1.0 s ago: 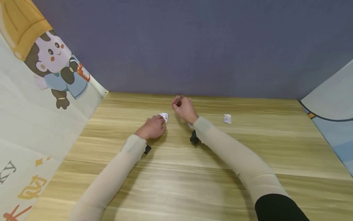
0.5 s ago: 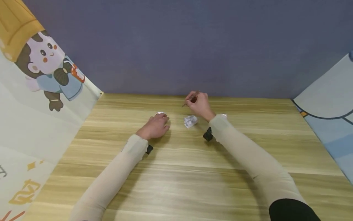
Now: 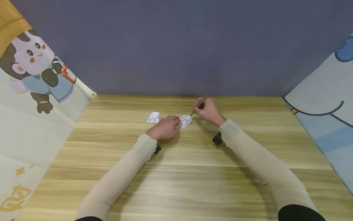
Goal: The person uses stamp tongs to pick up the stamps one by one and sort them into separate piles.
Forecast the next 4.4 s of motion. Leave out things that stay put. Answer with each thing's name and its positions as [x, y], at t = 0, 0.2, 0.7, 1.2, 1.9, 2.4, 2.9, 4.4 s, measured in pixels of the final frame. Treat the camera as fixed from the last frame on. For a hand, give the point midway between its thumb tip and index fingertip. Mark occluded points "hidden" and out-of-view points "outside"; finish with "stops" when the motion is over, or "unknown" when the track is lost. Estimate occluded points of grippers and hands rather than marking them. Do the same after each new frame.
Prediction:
metal stamp tongs: [199, 106] [199, 107] [200, 103] [200, 106] [213, 99] [207, 91] [195, 93] [163, 104]
small white postage stamp: [186, 120] [186, 120] [188, 115] [187, 116] [192, 107] [188, 101] [177, 102] [155, 114]
left hand: [181, 124] [184, 126] [189, 124] [187, 130] [185, 125] [181, 115] [170, 114] [159, 121]
right hand: [196, 109] [197, 111] [196, 107] [196, 109] [205, 101] [200, 94] [189, 95] [161, 106]

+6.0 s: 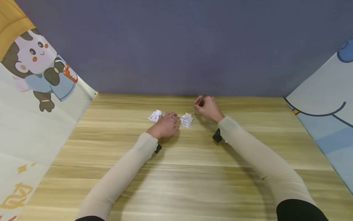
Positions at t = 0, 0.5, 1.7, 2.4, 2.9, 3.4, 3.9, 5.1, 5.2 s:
metal stamp tongs: [200, 101] [198, 105] [215, 96] [227, 102] [230, 107] [229, 109] [226, 108] [199, 113] [198, 113]
small pale postage stamp: [187, 120] [187, 120] [196, 107] [210, 112] [217, 121] stops
left hand: [181, 122] [188, 127] [193, 121] [206, 121] [213, 128] [214, 130] [210, 129] [187, 130] [187, 130]
right hand: [196, 106] [195, 110] [207, 99] [221, 105] [226, 111] [225, 112] [223, 111] [195, 117] [195, 117]

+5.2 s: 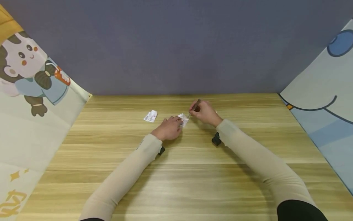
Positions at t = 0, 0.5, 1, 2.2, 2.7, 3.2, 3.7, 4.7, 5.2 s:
metal stamp tongs: [195, 107] [203, 99] [209, 93] [222, 103] [224, 101] [222, 101] [206, 103] [193, 106] [192, 106]
small pale postage stamp: [183, 120] [190, 112] [193, 106] [214, 115] stops
left hand: [184, 125] [184, 121] [191, 117] [212, 125] [212, 124] [200, 120] [185, 120] [185, 126] [185, 127]
right hand: [191, 112] [198, 103] [203, 97] [220, 107] [222, 105] [218, 104] [203, 107] [190, 109] [190, 109]

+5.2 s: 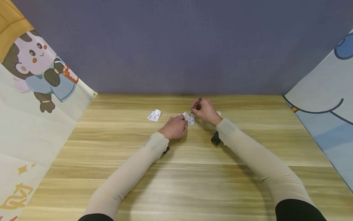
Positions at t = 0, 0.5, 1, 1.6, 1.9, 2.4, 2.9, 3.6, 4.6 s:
metal stamp tongs: [196, 106] [197, 106] [200, 101] [212, 95] [216, 95] [226, 95] [228, 98] [226, 104] [226, 106]
small pale postage stamp: [188, 117] [188, 117] [190, 112] [197, 107] [201, 106] [211, 107] [214, 110] [217, 116] [217, 116]
left hand: [189, 127] [189, 126] [191, 124] [191, 119] [194, 116] [204, 116] [209, 118] [213, 125] [215, 127]
right hand: [193, 109] [194, 109] [198, 103] [206, 99] [211, 98] [220, 98] [224, 102] [224, 107] [224, 109]

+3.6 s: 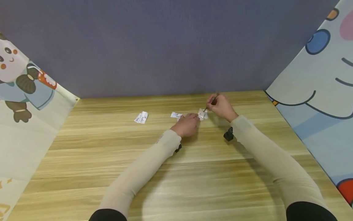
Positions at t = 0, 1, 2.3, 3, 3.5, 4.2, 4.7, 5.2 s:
metal stamp tongs: [211, 102] [211, 104] [212, 98] [194, 103] [190, 102] [186, 103] [184, 100] [188, 95]
white stamp with purple print: [176, 115] [176, 115] [176, 115] [176, 115] [176, 115] [178, 115] [178, 112] [180, 107]
left hand: [200, 123] [202, 125] [189, 117] [173, 119] [180, 120] [179, 122] [179, 120] [179, 120]
right hand: [209, 105] [210, 107] [209, 101] [190, 107] [187, 106] [183, 105] [182, 102] [185, 96]

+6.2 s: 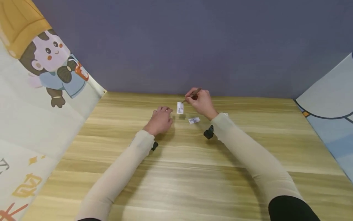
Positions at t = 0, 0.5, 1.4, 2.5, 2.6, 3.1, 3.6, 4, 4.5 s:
metal stamp tongs: [191, 96] [172, 100] [170, 105] [202, 112] [204, 113] [203, 117] [204, 113] [205, 106] [184, 102]
white stamp with purple print: [180, 108] [164, 113] [160, 119] stops
white stamp with purple print: [194, 120] [194, 120] [194, 120] [194, 120] [194, 120] [191, 128] [191, 123] [189, 118] [170, 115]
left hand: [173, 114] [160, 117] [161, 123] [184, 129] [187, 131] [190, 134] [188, 130] [184, 125] [165, 115]
right hand: [187, 97] [169, 101] [167, 107] [200, 116] [201, 117] [201, 120] [201, 115] [200, 109] [181, 104]

